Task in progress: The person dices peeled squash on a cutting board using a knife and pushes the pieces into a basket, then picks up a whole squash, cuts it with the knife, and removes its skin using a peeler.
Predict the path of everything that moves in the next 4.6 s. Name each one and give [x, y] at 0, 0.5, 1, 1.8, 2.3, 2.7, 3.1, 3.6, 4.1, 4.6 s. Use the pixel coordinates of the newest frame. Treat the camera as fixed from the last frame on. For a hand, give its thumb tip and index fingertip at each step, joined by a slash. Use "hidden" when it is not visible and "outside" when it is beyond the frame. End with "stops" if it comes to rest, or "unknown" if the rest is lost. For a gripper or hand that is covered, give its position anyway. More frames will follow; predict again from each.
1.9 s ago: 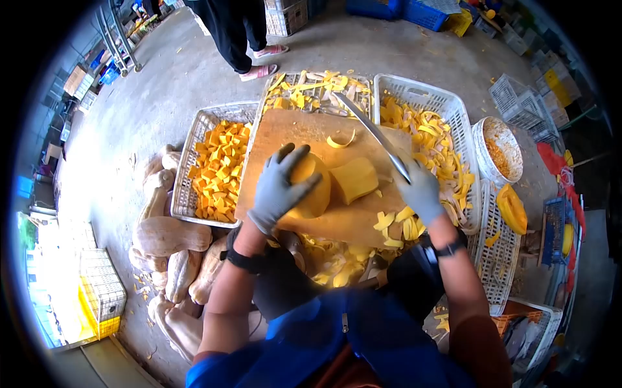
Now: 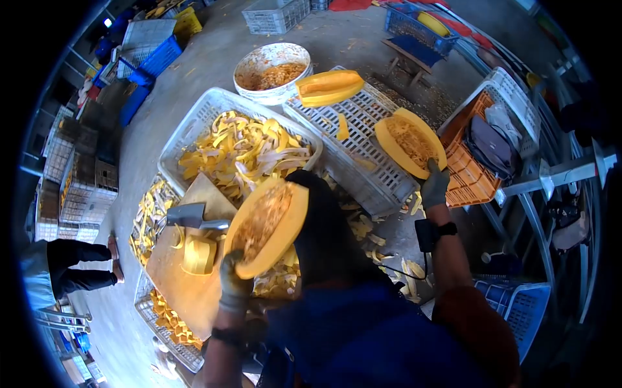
steel cleaver: [194, 217] [194, 217] [194, 217] [194, 217] [194, 217] [194, 217] [194, 217] [202, 208] [210, 198] [221, 185]
hollowed peeled squash half: [329, 87] [329, 87] [330, 84] [164, 210] [164, 262] stops
squash half with seeds: [410, 144] [426, 139] stops
squash half with seeds: [266, 226] [356, 120] [344, 135] stops
solid peeled squash chunk: [199, 255] [199, 255] [199, 255] [192, 292] [191, 293] [194, 291] [197, 298] [193, 290] [192, 294] [201, 281]
bunch of squash peels: [262, 229] [262, 229] [262, 223] [248, 261] hidden hidden hidden hidden hidden hidden
left hand: [231, 255]/[239, 248] [343, 133]/[336, 123] [231, 205]/[223, 192] [202, 291]/[194, 301] [203, 294]/[189, 304] [200, 291]/[192, 302] [205, 297]/[204, 309] [206, 285]/[193, 302] [205, 288]/[190, 307] [209, 278]/[203, 289]
right hand: [430, 159]/[432, 155] [430, 182]/[416, 183] [321, 104]/[316, 86] [170, 218]/[155, 208] [175, 257]/[158, 260] [240, 255]/[227, 254] [240, 223]/[239, 218] [198, 212]/[198, 201] [230, 217]/[237, 214] [230, 204]/[232, 193]

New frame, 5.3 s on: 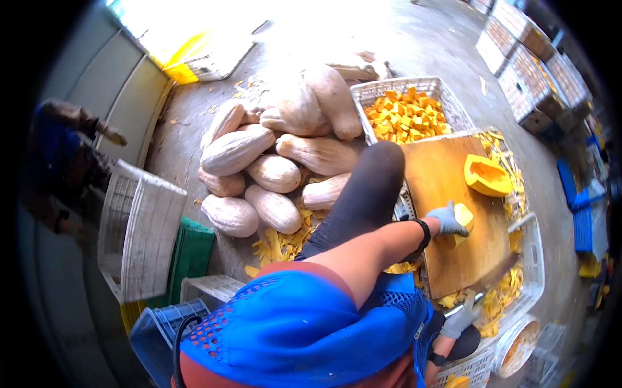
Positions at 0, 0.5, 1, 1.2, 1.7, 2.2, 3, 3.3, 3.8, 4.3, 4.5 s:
steel cleaver: [494, 276] [483, 263] [492, 256] [486, 250] [481, 230] [490, 223] [461, 212] [491, 220] [469, 252] [499, 242] [499, 236]
solid peeled squash chunk: [462, 217] [466, 211] [456, 228] [456, 229] [458, 229] [456, 227] [460, 228] [459, 231] [461, 228] [461, 220] [464, 222]
left hand: [466, 235]/[450, 204] [466, 221]/[468, 196] [453, 221]/[454, 201] [462, 211]/[463, 205] [461, 216]/[460, 211] [461, 216]/[460, 211] [460, 212]/[457, 208] [460, 212]/[457, 208] [464, 214]/[465, 207] [468, 198]/[470, 197] [467, 206]/[468, 200]
right hand: [472, 291]/[471, 289] [451, 283]/[461, 276] [454, 283]/[465, 279] [450, 280]/[462, 276] [450, 262]/[454, 266] [457, 250]/[460, 256] [429, 244]/[434, 250] [456, 244]/[460, 248] [435, 269]/[439, 272] [462, 276]/[470, 275] [462, 268]/[472, 268]

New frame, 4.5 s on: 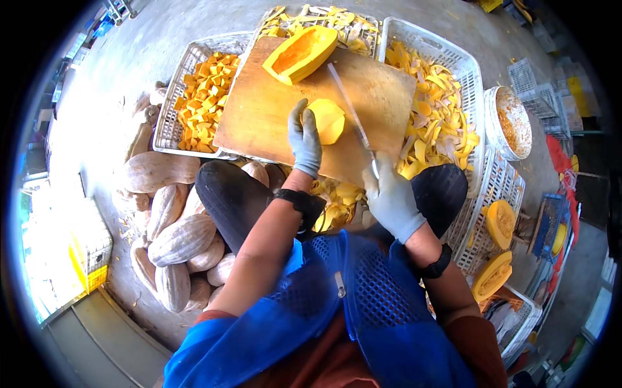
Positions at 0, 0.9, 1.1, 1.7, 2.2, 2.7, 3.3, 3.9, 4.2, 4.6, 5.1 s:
steel cleaver: [353, 114] [329, 116] [317, 110] [323, 94] [322, 116] [294, 118] [296, 122] [277, 118] [271, 109] [264, 122] [355, 104]
solid peeled squash chunk: [325, 121] [319, 115] [320, 112] [317, 120] [320, 117] [314, 115] [266, 126] [260, 126] [254, 130] [257, 131] [269, 110]
left hand: [307, 110]/[304, 101] [307, 108]/[303, 102] [307, 108]/[303, 102] [290, 111]/[294, 101] [298, 107]/[299, 106] [304, 120]/[292, 108] [266, 126]/[253, 107] [272, 139]/[257, 122] [269, 139]/[251, 123] [272, 140]/[255, 127] [284, 119]/[277, 97]
right hand: [366, 171]/[376, 156] [350, 154]/[359, 147] [336, 153]/[344, 147] [344, 143]/[354, 141] [344, 159]/[354, 151] [311, 162]/[317, 157] [309, 156]/[317, 155] [297, 145]/[306, 140] [292, 143]/[302, 139] [286, 152]/[297, 147] [359, 154]/[361, 149]

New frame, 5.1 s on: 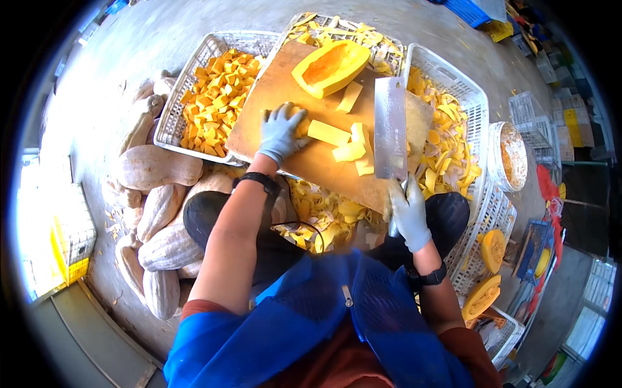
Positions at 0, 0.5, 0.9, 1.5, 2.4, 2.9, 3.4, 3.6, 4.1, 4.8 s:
steel cleaver: [391, 134] [397, 153] [389, 160] [344, 141] [316, 112] [297, 116] [331, 117] [373, 123] [400, 152] [336, 135]
solid peeled squash chunk: [301, 124] [339, 134] [354, 148] [312, 135] [302, 127] [290, 134] [290, 125] [356, 147] [364, 141] [325, 147]
left hand: [308, 134]/[304, 110] [318, 143]/[332, 120] [353, 165]/[345, 134] [312, 152]/[305, 113] [310, 141]/[281, 119] [300, 150]/[277, 127] [323, 149]/[324, 129] [279, 117]/[284, 102] [369, 163]/[372, 133] [320, 164]/[313, 132]
right hand: [389, 183]/[390, 178] [396, 200]/[396, 200] [387, 203]/[389, 204] [355, 188]/[361, 178] [343, 147]/[349, 143] [319, 154]/[328, 150] [347, 161]/[347, 158] [380, 173]/[384, 177] [395, 196]/[398, 196] [347, 169]/[352, 165]

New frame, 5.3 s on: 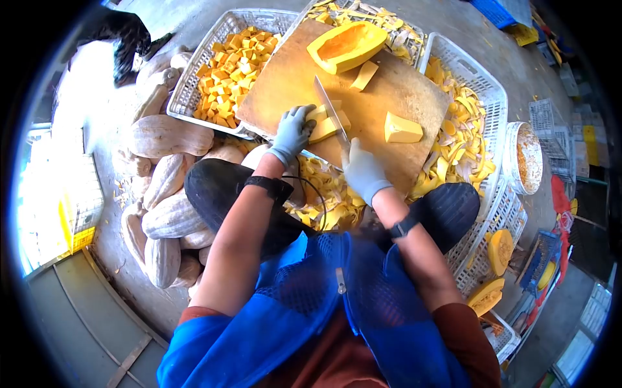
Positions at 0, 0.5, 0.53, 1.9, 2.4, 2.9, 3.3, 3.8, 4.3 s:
steel cleaver: [332, 110] [315, 118] [317, 117] [351, 110] [333, 115] [432, 140] [379, 126] [350, 113] [346, 107]
solid peeled squash chunk: [325, 122] [316, 123] [318, 122] [336, 106] [322, 112] [320, 105] [360, 119] [339, 119] [336, 124]
left hand: [313, 124]/[312, 106] [314, 143]/[298, 115] [315, 141]/[299, 114] [319, 124]/[317, 107] [316, 123]/[312, 110] [358, 114]/[370, 99] [346, 133]/[353, 105] [332, 133]/[320, 109] [331, 127]/[319, 119]
right hand: [343, 151]/[352, 148] [331, 154]/[340, 151] [333, 156]/[342, 151] [363, 154]/[369, 149] [346, 151]/[353, 149] [418, 175]/[423, 171] [377, 164]/[385, 157] [357, 150]/[363, 148] [359, 153]/[367, 150]

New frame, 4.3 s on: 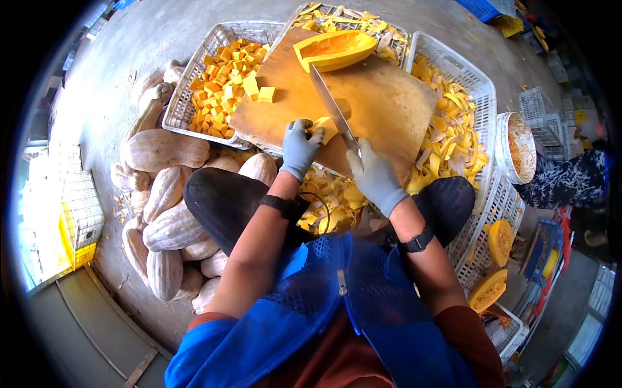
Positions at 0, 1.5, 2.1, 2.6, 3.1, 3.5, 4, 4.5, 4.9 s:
steel cleaver: [333, 110] [346, 113] [359, 116] [413, 122] [358, 106] [333, 115] [379, 126] [381, 113] [386, 128]
solid peeled squash chunk: [326, 127] [329, 122] [333, 124] [327, 116] [328, 110] [320, 111] [304, 105] [268, 83] hidden
left hand: [322, 131]/[309, 124] [312, 125]/[312, 106] [325, 137]/[312, 125] [325, 128]/[320, 104] [291, 112]/[278, 94] [315, 122]/[309, 102] [320, 116]/[318, 103] [293, 102]/[300, 96] [323, 77]/[318, 59]
right hand: [350, 153]/[357, 150] [361, 156]/[368, 150] [363, 161]/[369, 160] [402, 155]/[408, 152] [366, 149]/[372, 139] [344, 151]/[352, 147] [372, 161]/[376, 162] [380, 152]/[381, 150] [384, 167]/[385, 161]

